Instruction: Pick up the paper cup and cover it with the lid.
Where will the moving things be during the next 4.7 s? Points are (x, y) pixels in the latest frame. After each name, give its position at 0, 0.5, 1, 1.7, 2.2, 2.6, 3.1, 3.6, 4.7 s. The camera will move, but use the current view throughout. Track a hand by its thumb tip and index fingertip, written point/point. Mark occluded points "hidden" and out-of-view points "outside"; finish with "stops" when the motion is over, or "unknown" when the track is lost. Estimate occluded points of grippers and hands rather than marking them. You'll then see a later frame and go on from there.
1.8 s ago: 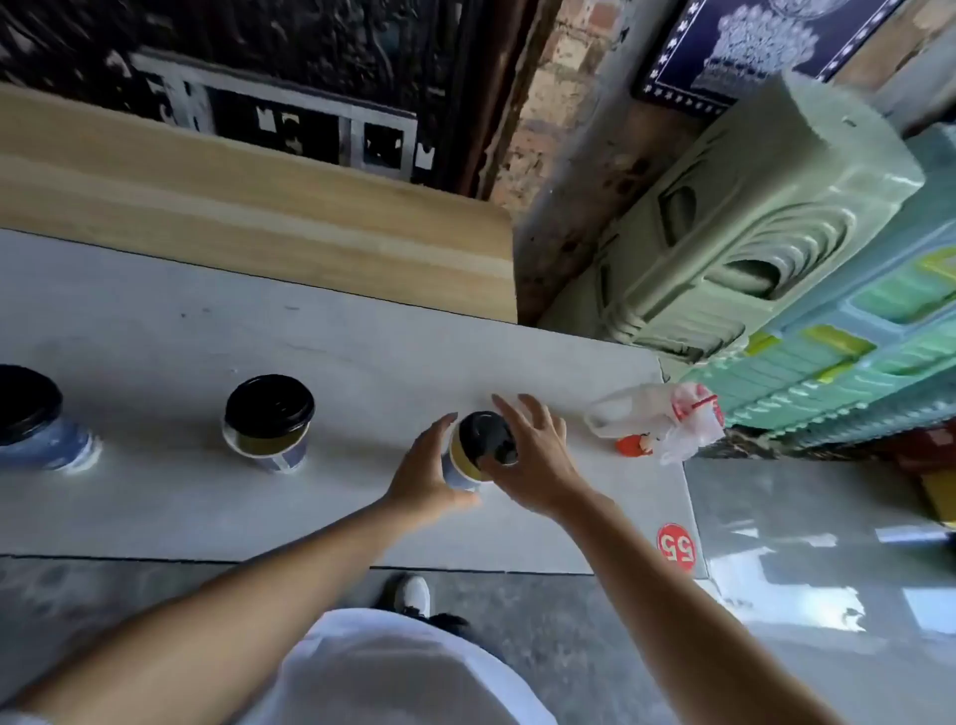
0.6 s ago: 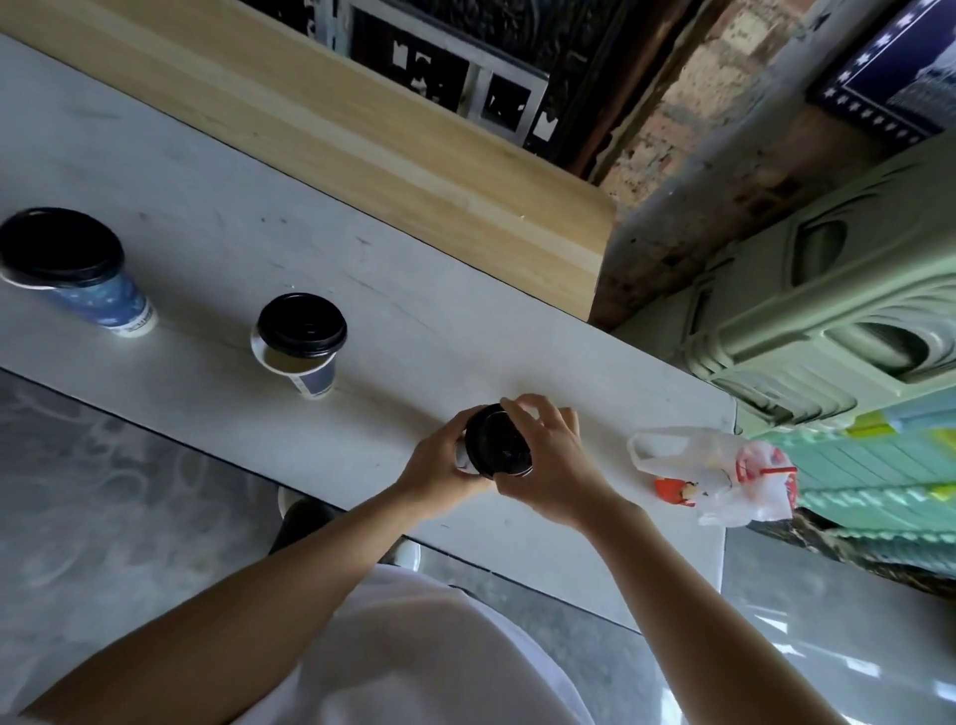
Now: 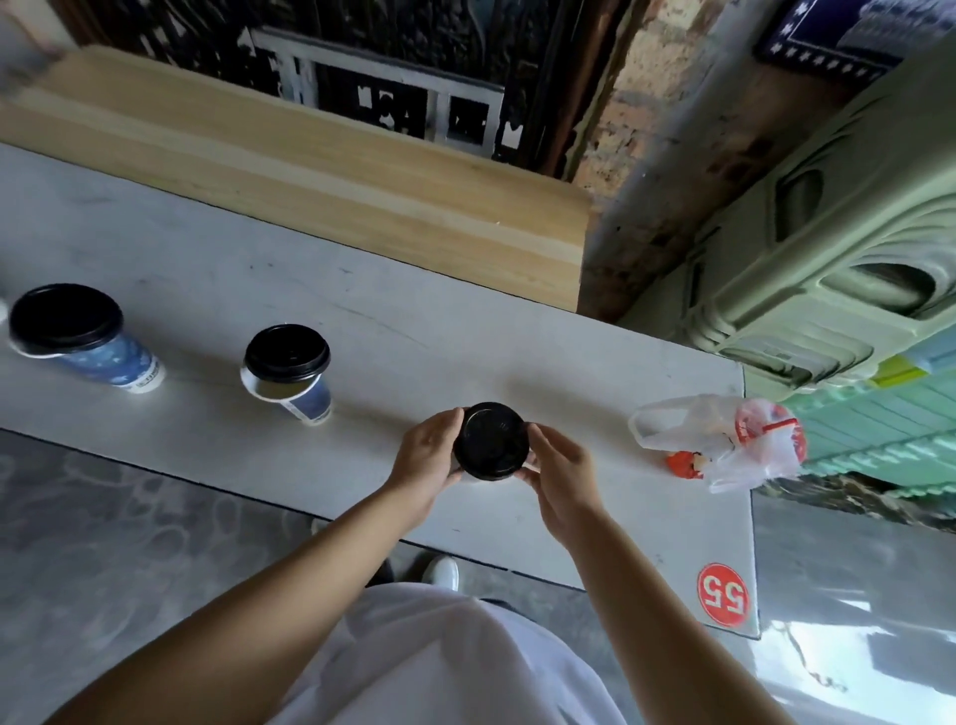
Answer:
left hand: (460, 411)/(475, 413) (463, 407)/(482, 414) (462, 404)/(483, 398) (461, 400)/(463, 417) (461, 400)/(473, 405) (459, 407)/(480, 403) (464, 396)/(482, 398) (472, 424)/(498, 392) (485, 462)/(507, 382)
right hand: (527, 432)/(508, 432) (530, 429)/(508, 433) (526, 430)/(507, 430) (529, 424)/(504, 423) (528, 424)/(507, 421) (531, 433)/(508, 425) (534, 430)/(510, 424) (502, 450)/(522, 411) (489, 459)/(506, 384)

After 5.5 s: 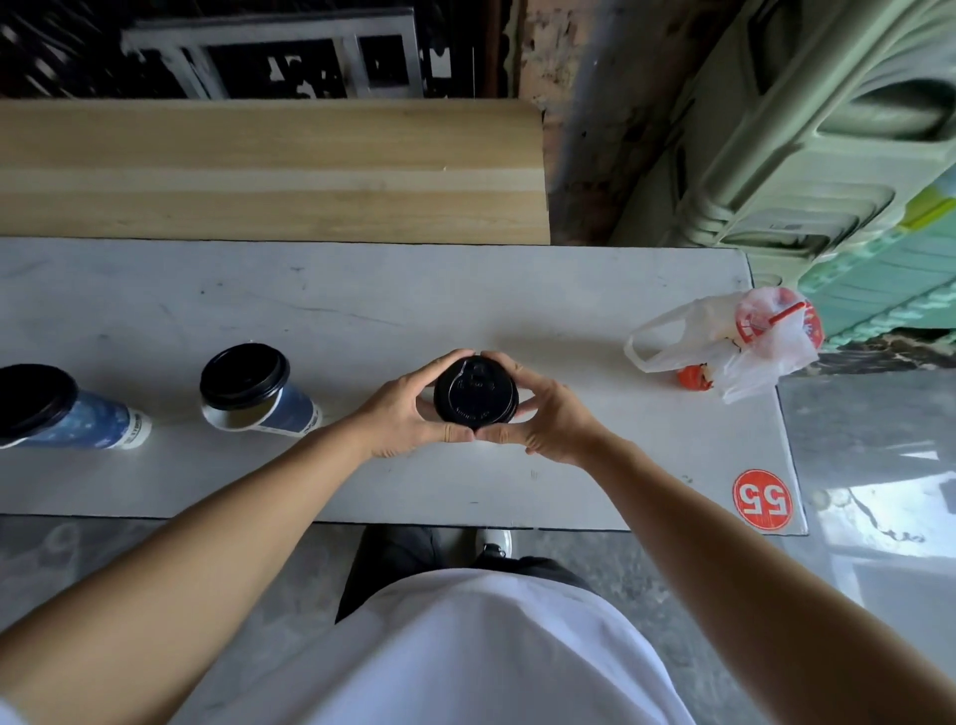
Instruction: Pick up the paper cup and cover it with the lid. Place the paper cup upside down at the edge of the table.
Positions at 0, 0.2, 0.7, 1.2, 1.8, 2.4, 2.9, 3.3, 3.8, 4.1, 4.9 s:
blue paper cup: hidden (471, 429) (498, 384) (454, 294) (457, 151) (479, 158) (480, 165) (480, 160) (447, 180) (447, 178) (464, 209)
black plastic lid: (475, 393) (479, 394) (462, 317) (390, 279) (420, 191) (453, 209) (456, 214) (455, 212) (399, 198) (395, 143) (466, 166)
left hand: (477, 433)/(475, 346) (486, 422)/(475, 346) (418, 323)/(450, 335) (439, 375)/(405, 338) (436, 354)/(400, 341) stops
right hand: (478, 431)/(482, 352) (473, 433)/(490, 335) (470, 394)/(488, 355) (455, 327)/(458, 283) (477, 161)/(451, 145) (483, 161)/(469, 157) (491, 163)/(476, 158) (492, 155)/(477, 152) (466, 215)/(447, 176) (437, 204)/(437, 156) (460, 229)/(479, 210)

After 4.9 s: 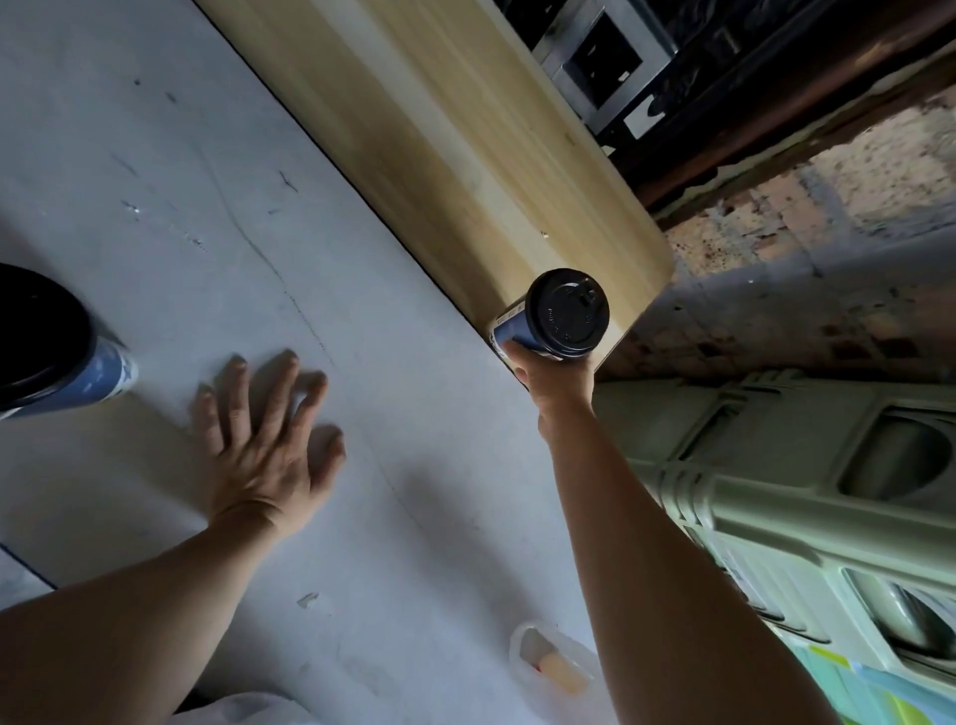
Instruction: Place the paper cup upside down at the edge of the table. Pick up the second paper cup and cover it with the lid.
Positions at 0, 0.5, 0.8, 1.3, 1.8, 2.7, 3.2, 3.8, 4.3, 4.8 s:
blue paper cup: (78, 377) (78, 377) (78, 377) (78, 377) (78, 377) (160, 453) (115, 438) (96, 441) (110, 456) (96, 481)
black plastic lid: (30, 336) (30, 336) (30, 336) (30, 336) (30, 336) (169, 444) (97, 455) (95, 451) (116, 448) (115, 444)
left hand: (332, 436)/(311, 379) (332, 435)/(311, 380) (332, 444)/(313, 382) (207, 563)/(220, 535) outside (68, 537)/(115, 444) (54, 546)/(121, 413) (31, 555)/(95, 411) (32, 389)/(102, 421) (10, 382)/(75, 413)
right hand: (496, 343)/(534, 327) (507, 388)/(552, 355) (449, 464)/(464, 434) (257, 555)/(275, 524) (157, 417)/(176, 411) (84, 495)/(202, 447) outside/(122, 434) outside/(120, 430) (1, 508)/(148, 409) (141, 480)/(98, 461)

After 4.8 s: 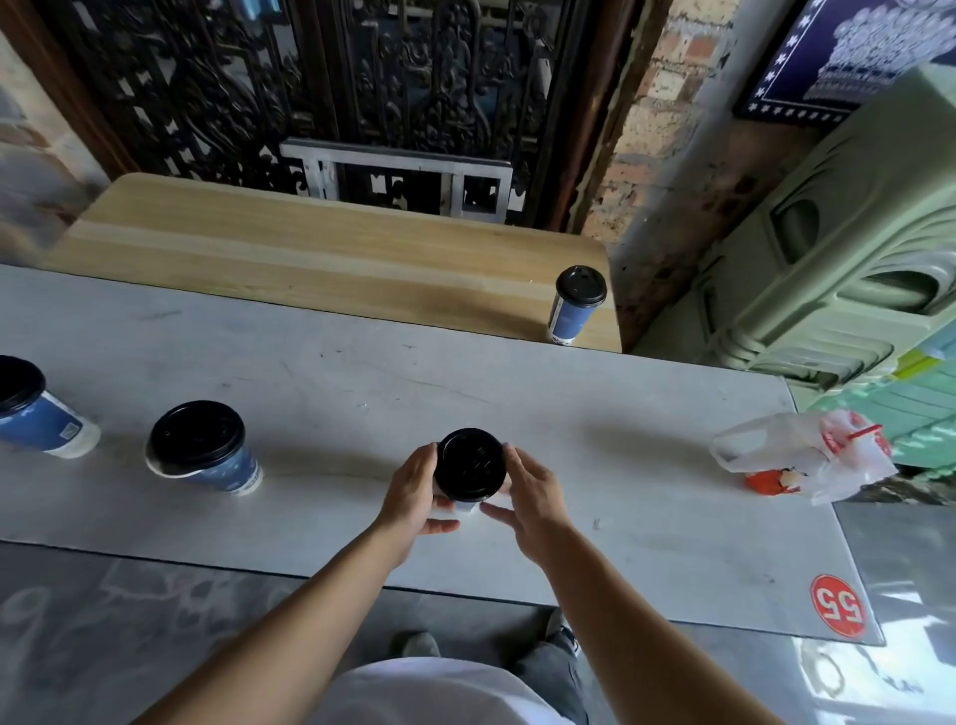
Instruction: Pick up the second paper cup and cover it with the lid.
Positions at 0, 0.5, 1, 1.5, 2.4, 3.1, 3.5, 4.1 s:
blue paper cup: (466, 502) (465, 502) (465, 506) (458, 511) (469, 507) (471, 506) (457, 476) (446, 479)
left hand: (430, 445)/(450, 453) (434, 441)/(452, 454) (440, 445)/(450, 457) (437, 442)/(454, 451) (441, 442)/(449, 464) (444, 446)/(468, 423) (461, 483)/(481, 431) (475, 510)/(482, 431)
right hand: (502, 446)/(481, 452) (500, 454)/(483, 453) (512, 452)/(490, 457) (506, 452)/(482, 461) (517, 454)/(491, 454) (513, 460)/(496, 446) (478, 508)/(495, 439) (474, 521)/(485, 446)

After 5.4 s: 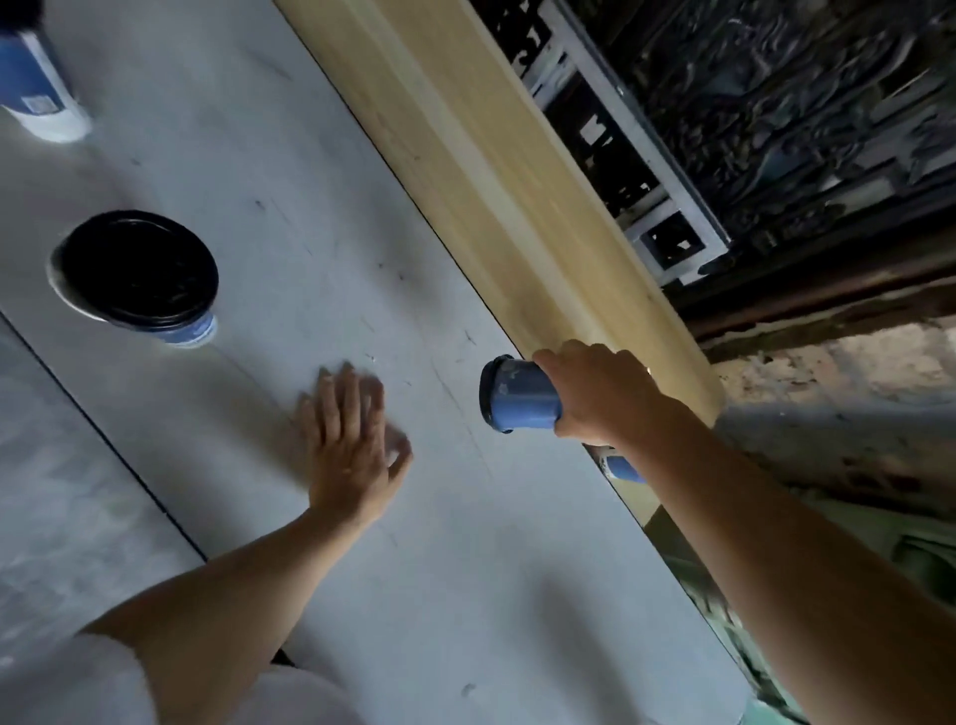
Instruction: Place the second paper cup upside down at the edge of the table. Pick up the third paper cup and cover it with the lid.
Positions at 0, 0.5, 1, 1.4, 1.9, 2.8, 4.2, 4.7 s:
blue paper cup: (550, 396) (631, 320) (624, 337) (621, 330) (587, 328) (548, 330) stops
black plastic lid: (493, 393) (567, 337) (560, 357) (560, 349) (533, 331) (588, 306) (588, 314) (588, 314)
left hand: (401, 450)/(372, 390) (401, 436)/(371, 388) (400, 436)/(372, 388) (400, 435)/(370, 388) (400, 435)/(370, 389) (396, 435)/(364, 386) (315, 499)/(316, 495) (33, 371)/(44, 371)
right hand: (563, 413)/(545, 368) (641, 331)/(613, 297) (628, 338)/(599, 310) (628, 335)/(598, 307) (601, 354)/(576, 309) (527, 340)/(573, 320) (400, 543)/(402, 515) (254, 456)/(279, 422)

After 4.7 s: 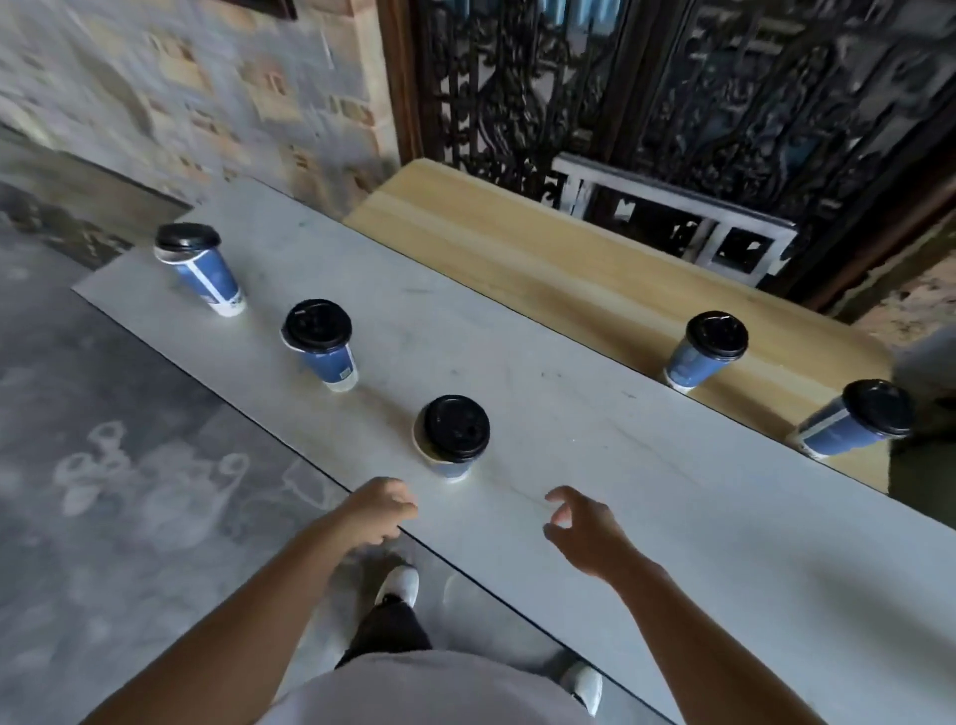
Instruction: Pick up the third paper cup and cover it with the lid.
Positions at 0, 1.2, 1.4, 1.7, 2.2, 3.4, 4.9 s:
left hand: (414, 515)/(415, 515) (443, 475)/(458, 408) (441, 474)/(455, 407) (412, 447)/(454, 412) (430, 401)/(449, 408) (427, 399)/(448, 406) (437, 407)/(456, 414)
right hand: (549, 525)/(547, 500) (430, 447)/(458, 389) (429, 448)/(453, 393) (430, 450)/(459, 395) (487, 428)/(467, 429) (487, 438)/(468, 427) (492, 449)/(484, 431)

